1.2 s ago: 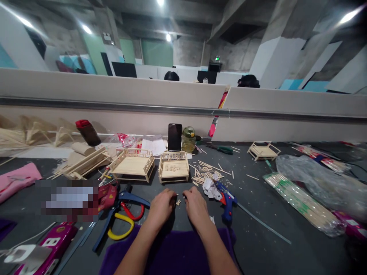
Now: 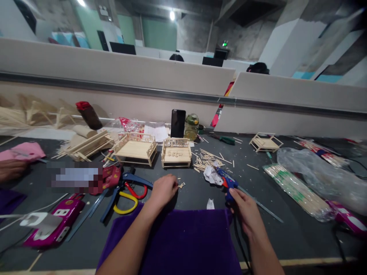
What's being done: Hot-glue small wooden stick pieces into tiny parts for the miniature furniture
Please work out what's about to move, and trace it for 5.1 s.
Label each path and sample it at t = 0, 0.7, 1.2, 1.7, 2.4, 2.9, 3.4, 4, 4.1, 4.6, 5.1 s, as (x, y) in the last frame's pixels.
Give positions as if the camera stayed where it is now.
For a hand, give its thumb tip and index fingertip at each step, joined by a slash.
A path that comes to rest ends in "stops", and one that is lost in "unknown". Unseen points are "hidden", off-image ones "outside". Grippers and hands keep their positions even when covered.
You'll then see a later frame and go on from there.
blue hot glue gun: (229, 184) (234, 179) (232, 181) (236, 179) (248, 172) (226, 172) (227, 173) stops
short wooden stick piece: hidden (178, 181) hidden hidden hidden (190, 172) stops
left hand: (176, 187)/(176, 188) (175, 186)/(179, 185) (211, 183)/(212, 182) (212, 184)/(215, 184) (200, 182)/(201, 180) (192, 174)/(192, 172) (191, 173)/(191, 171) (193, 175)/(192, 173) (193, 175)/(191, 172) (192, 174)/(191, 171) (191, 172)/(190, 171)
right hand: (229, 189)/(228, 190) (231, 185)/(229, 183) (229, 185)/(227, 185) (232, 185)/(231, 183) (237, 177)/(235, 174) (212, 177)/(213, 174) (213, 176)/(214, 175) (214, 176)/(216, 175) stops

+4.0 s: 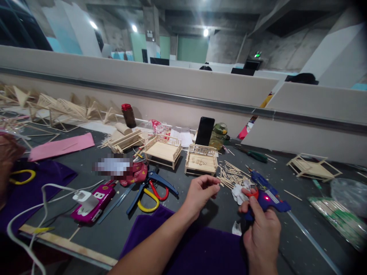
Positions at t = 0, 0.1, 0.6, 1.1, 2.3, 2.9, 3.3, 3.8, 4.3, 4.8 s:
left hand: (224, 187)/(221, 184) (223, 187)/(221, 183) (223, 186)/(221, 182) (222, 183)/(220, 181) (220, 182)/(216, 179) stops
right hand: (250, 194)/(250, 193) (251, 195)/(250, 193) (252, 195)/(250, 194) (252, 195)/(250, 193) (255, 197)/(251, 195) (256, 197)/(251, 195) (256, 196)/(251, 194) (257, 196)/(251, 195) stops

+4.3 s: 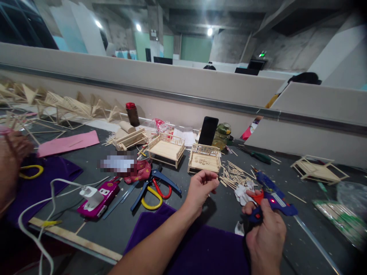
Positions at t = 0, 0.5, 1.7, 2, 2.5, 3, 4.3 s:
blue hot glue gun: (273, 197) (273, 198) (267, 201) (264, 199) (263, 198) (248, 197) (243, 194)
short wooden stick piece: (218, 178) (218, 178) (215, 175) (214, 174) (213, 172) (213, 169) (216, 173)
left hand: (223, 181)/(218, 178) (222, 181)/(218, 178) (219, 176)/(215, 174) (218, 176)/(214, 173) (215, 174)/(212, 171) (214, 171)/(212, 167) (216, 174)/(214, 170)
right hand: (262, 198)/(256, 195) (263, 198)/(256, 195) (254, 201)/(249, 196) (253, 201)/(249, 190) (255, 200)/(248, 194) (244, 202)/(234, 198) (241, 199)/(228, 201)

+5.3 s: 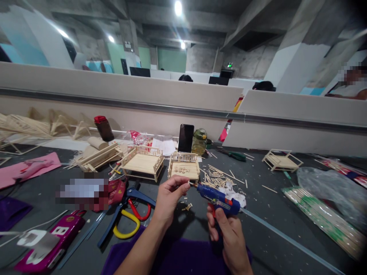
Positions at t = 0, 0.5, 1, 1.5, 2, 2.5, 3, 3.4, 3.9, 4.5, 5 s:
blue hot glue gun: (218, 202) (218, 201) (219, 201) (218, 201) (229, 199) (249, 207) (248, 207) (250, 211) stops
short wooden stick piece: (191, 183) (190, 183) (191, 183) (190, 183) (187, 180) (186, 178) (185, 182) (185, 185) (186, 188) (193, 193) (193, 194)
left hand: (191, 185)/(190, 180) (191, 185)/(189, 180) (191, 185)/(189, 180) (190, 185)/(188, 180) (188, 183)/(186, 178) (187, 182)/(185, 177) (186, 185)/(184, 182) (187, 188)/(186, 186) (188, 190)/(187, 188) (193, 194)/(194, 193) (194, 195)/(195, 194)
right hand: (216, 208)/(206, 212) (216, 208)/(206, 211) (217, 208)/(207, 211) (216, 208)/(206, 210) (228, 203)/(214, 208) (252, 201)/(242, 208) (248, 210)/(250, 230) (202, 207)/(197, 205) (196, 199)/(189, 197) (199, 196)/(201, 189) (200, 197)/(201, 189)

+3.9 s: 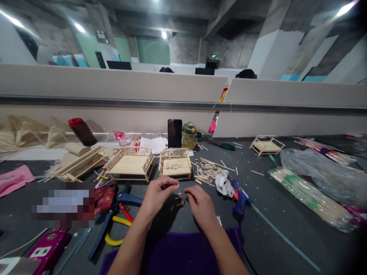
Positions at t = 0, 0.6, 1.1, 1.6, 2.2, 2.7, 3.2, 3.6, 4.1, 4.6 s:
short wooden stick piece: (178, 185) (184, 189) (185, 190) (185, 189) (184, 187) (184, 187) (179, 184) (175, 185) stops
short wooden stick piece: (183, 192) (186, 190) (187, 191) (187, 190) (187, 188) (186, 188) (181, 186) (177, 188) stops
left hand: (179, 186)/(179, 184) (185, 190)/(186, 189) (186, 191)/(187, 190) (185, 190)/(187, 189) (184, 189)/(184, 182) (185, 187)/(184, 188) (180, 183)/(179, 186) (176, 185)/(176, 187) stops
right hand: (190, 193)/(183, 193) (192, 191)/(193, 184) (192, 191)/(193, 184) (192, 191)/(193, 184) (192, 190)/(194, 184) (190, 190)/(194, 184) (192, 190)/(190, 188) (189, 202)/(183, 203) (188, 201)/(183, 202) (180, 201)/(175, 205)

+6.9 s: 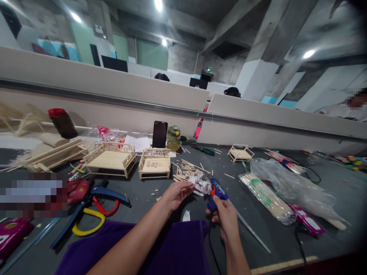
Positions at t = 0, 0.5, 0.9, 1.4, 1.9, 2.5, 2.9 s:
blue hot glue gun: (217, 193) (217, 183) (198, 186) (191, 188) stops
crumpled white tissue: (200, 185) (184, 181) stops
short wooden stick piece: (172, 181) (180, 180) (161, 176) stops
short wooden stick piece: (174, 183) (182, 183) (164, 178) stops
left hand: (192, 184)/(192, 183) (180, 180)/(180, 180) (163, 175)/(162, 178) stops
right hand: (213, 194)/(214, 203) (211, 191)/(208, 189) (191, 196)/(186, 195) (186, 200)/(181, 202) stops

